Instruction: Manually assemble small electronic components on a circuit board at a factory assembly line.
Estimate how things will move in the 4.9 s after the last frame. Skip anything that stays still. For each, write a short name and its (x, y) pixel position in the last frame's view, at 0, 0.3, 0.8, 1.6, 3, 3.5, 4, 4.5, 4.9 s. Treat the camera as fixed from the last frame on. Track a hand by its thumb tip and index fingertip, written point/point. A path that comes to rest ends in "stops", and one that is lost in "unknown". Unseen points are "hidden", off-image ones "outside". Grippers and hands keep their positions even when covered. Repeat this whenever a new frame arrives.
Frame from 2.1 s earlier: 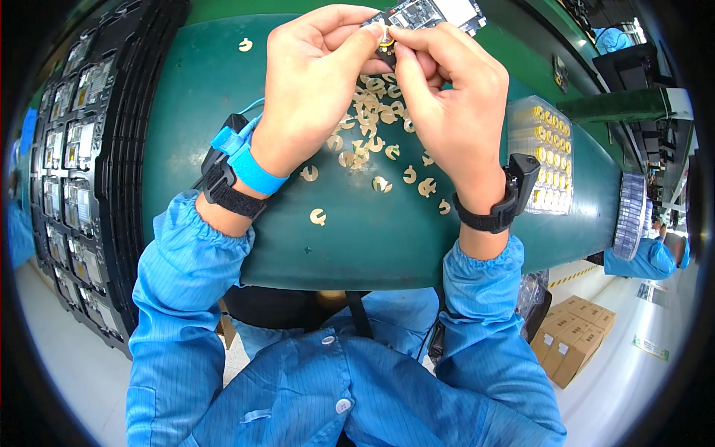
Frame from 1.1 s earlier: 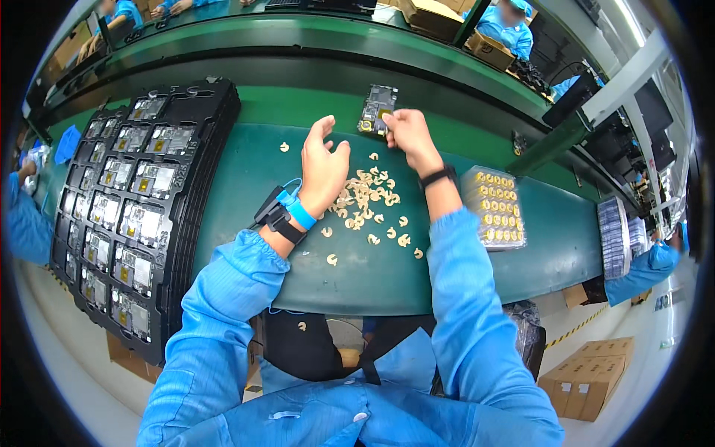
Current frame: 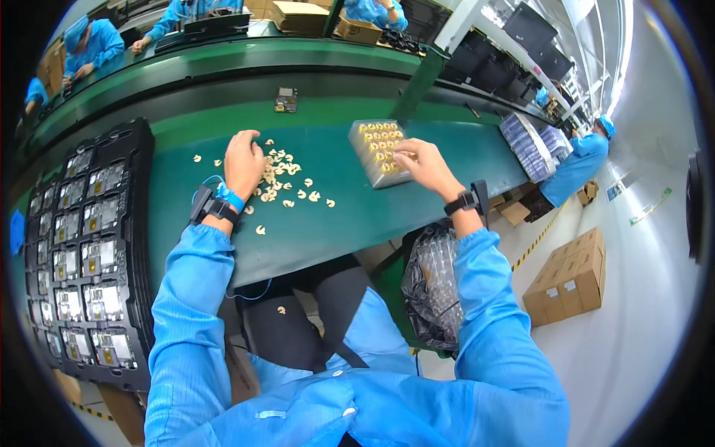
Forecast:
yellow-rimmed coin battery: hidden hidden (405, 146) (271, 128) (268, 137) (266, 137) (271, 136) (267, 139) (272, 135)
left hand: (255, 143)/(258, 134) (252, 146)/(255, 138) (243, 149)/(247, 141) (267, 128)/(270, 128) (264, 136)/(268, 135) (261, 134)/(270, 138) (267, 136)/(272, 143) (262, 134)/(270, 141) (268, 136)/(272, 136)
right hand: (396, 161)/(392, 153) (398, 183)/(398, 175) (409, 153)/(409, 149) (280, 128)/(276, 130) (275, 142)/(277, 142) (275, 143)/(278, 143) (279, 138)/(278, 135) (279, 145)/(281, 141) (276, 144)/(278, 136)

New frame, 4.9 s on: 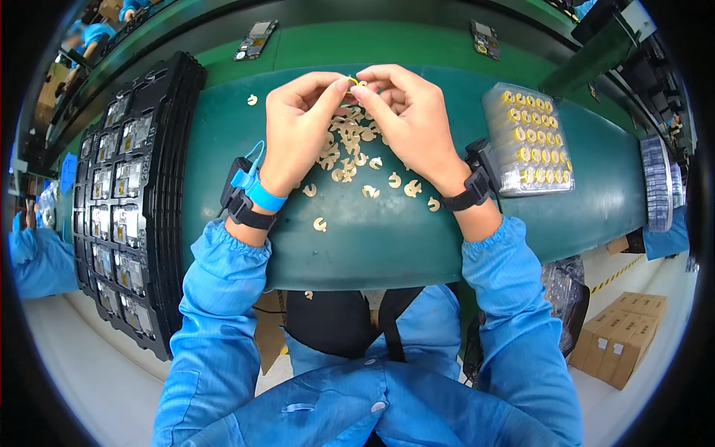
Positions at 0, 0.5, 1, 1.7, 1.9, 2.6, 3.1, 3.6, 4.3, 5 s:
black circuit board: (257, 39) (257, 39) (269, 43) (338, 56) (339, 55) (365, 54) (365, 51) (362, 50) stops
yellow-rimmed coin battery: (352, 82) (381, 58) (385, 39) (393, 8) outside (338, 80) stops
left hand: (344, 83)/(353, 83) (326, 82)/(300, 53) (294, 79)/(274, 51) (311, 56)/(321, 54) (308, 66)/(321, 64) (324, 70)/(342, 65) (328, 74)/(342, 65) stops
right hand: (358, 97)/(362, 84) (377, 64)/(378, 59) (276, 44)/(287, 3) (370, 15)/outside (378, 28)/(397, 8) (349, 77)/(353, 81) (347, 78)/(354, 79) (343, 75)/(350, 74) stops

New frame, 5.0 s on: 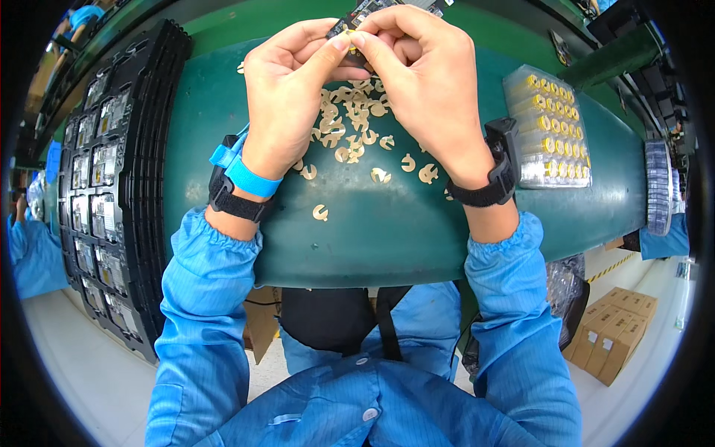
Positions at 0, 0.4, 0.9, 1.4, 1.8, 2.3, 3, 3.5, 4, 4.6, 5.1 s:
black circuit board: (388, 8) (386, 6) (389, 6) (395, 6) outside hidden hidden hidden hidden hidden hidden
yellow-rimmed coin battery: (351, 40) (348, 39) (349, 40) (370, 21) (371, 2) hidden hidden hidden hidden hidden hidden
left hand: (343, 38)/(352, 23) (340, 37)/(350, 23) (339, 35)/(349, 22) (334, 37)/(320, 21) (324, 201)/(340, 166) (300, 334)/(295, 316) (289, 312)/(280, 295) (230, 275)/(226, 268) (279, 305)/(277, 299) (274, 321)/(272, 316) (272, 318)/(270, 311)
right hand: (366, 38)/(372, 34) (360, 43)/(368, 38) (365, 34)/(374, 31) (399, 3)/(401, 16) outside (393, 295)/(378, 282) (361, 276)/(360, 270) (320, 254)/(322, 250) (362, 288)/(363, 285) (377, 303)/(378, 301) (380, 313)/(382, 311)

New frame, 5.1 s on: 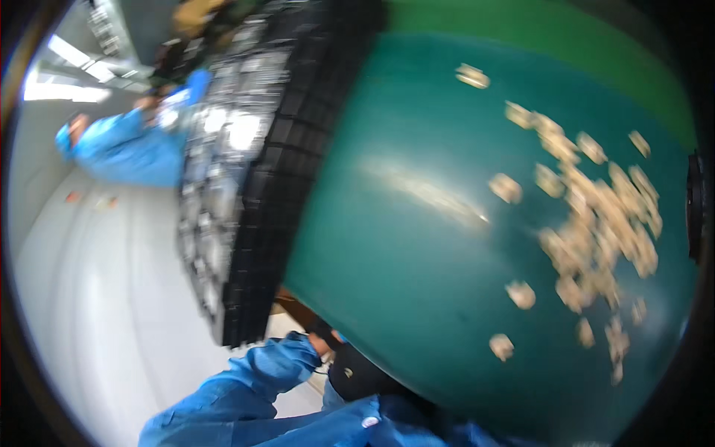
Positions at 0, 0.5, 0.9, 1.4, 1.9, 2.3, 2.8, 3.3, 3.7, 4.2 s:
empty clear plastic tray: hidden (453, 281) hidden (601, 425) (596, 393) hidden hidden hidden hidden hidden
left hand: (362, 330)/(363, 322) (419, 231)/(415, 219) (402, 225)/(403, 217) (469, 370)/(476, 365) (487, 436)/(490, 432) (483, 426)/(489, 421) outside (193, 308)/(244, 270) outside/(400, 1) outside
right hand: (463, 369)/(465, 368) (461, 338)/(462, 335) unknown

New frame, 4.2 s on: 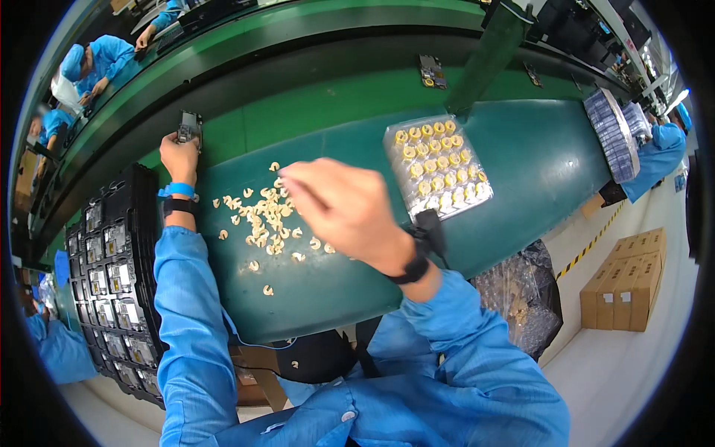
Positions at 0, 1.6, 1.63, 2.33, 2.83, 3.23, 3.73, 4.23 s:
black circuit board: (190, 130) (207, 174) (207, 176) (221, 185) (193, 201) (193, 201) (217, 190) (221, 209)
yellow-rimmed coin battery: hidden (250, 166) (250, 167) (255, 168) (226, 162) (227, 164) (250, 168) (249, 174)
left hand: (193, 136)/(178, 134) (244, 175)/(248, 170) (244, 174)/(248, 169) (254, 178)/(260, 169) (218, 165)/(232, 157) (221, 166)/(234, 162) (246, 171)/(252, 168) (238, 172)/(258, 174)
right hand: (295, 184)/(297, 175) (259, 168)/(254, 162) (259, 167)/(255, 161) (261, 182)/(265, 174) (272, 183)/(278, 179) (269, 193)/(266, 188) (262, 174)/(263, 168) (265, 173)/(259, 169)

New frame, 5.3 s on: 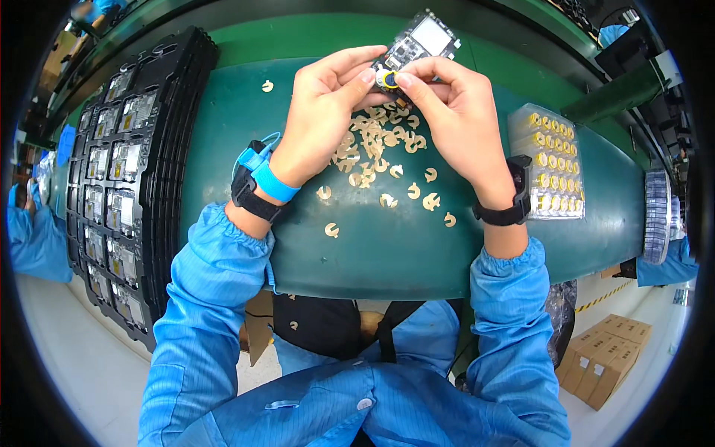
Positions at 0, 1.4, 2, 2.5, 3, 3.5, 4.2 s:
black circuit board: (417, 53) (426, 54) (426, 55) (394, 40) (397, 37) (417, 34) (417, 34)
yellow-rimmed coin battery: (390, 79) (388, 78) (386, 81) (374, 69) (416, 62) (409, 49) (409, 49)
left hand: (374, 70)/(386, 49) (384, 76)/(388, 45) (380, 77)/(389, 49) (373, 64)/(374, 39) (358, 63)/(353, 45) (334, 64)/(343, 49) (336, 68)/(349, 61)
right hand: (405, 78)/(403, 80) (400, 85)/(407, 82) (399, 85)/(408, 86) (418, 60)/(425, 79) (438, 41)/(435, 52) (561, 126)/(561, 117) (549, 161)/(545, 147)

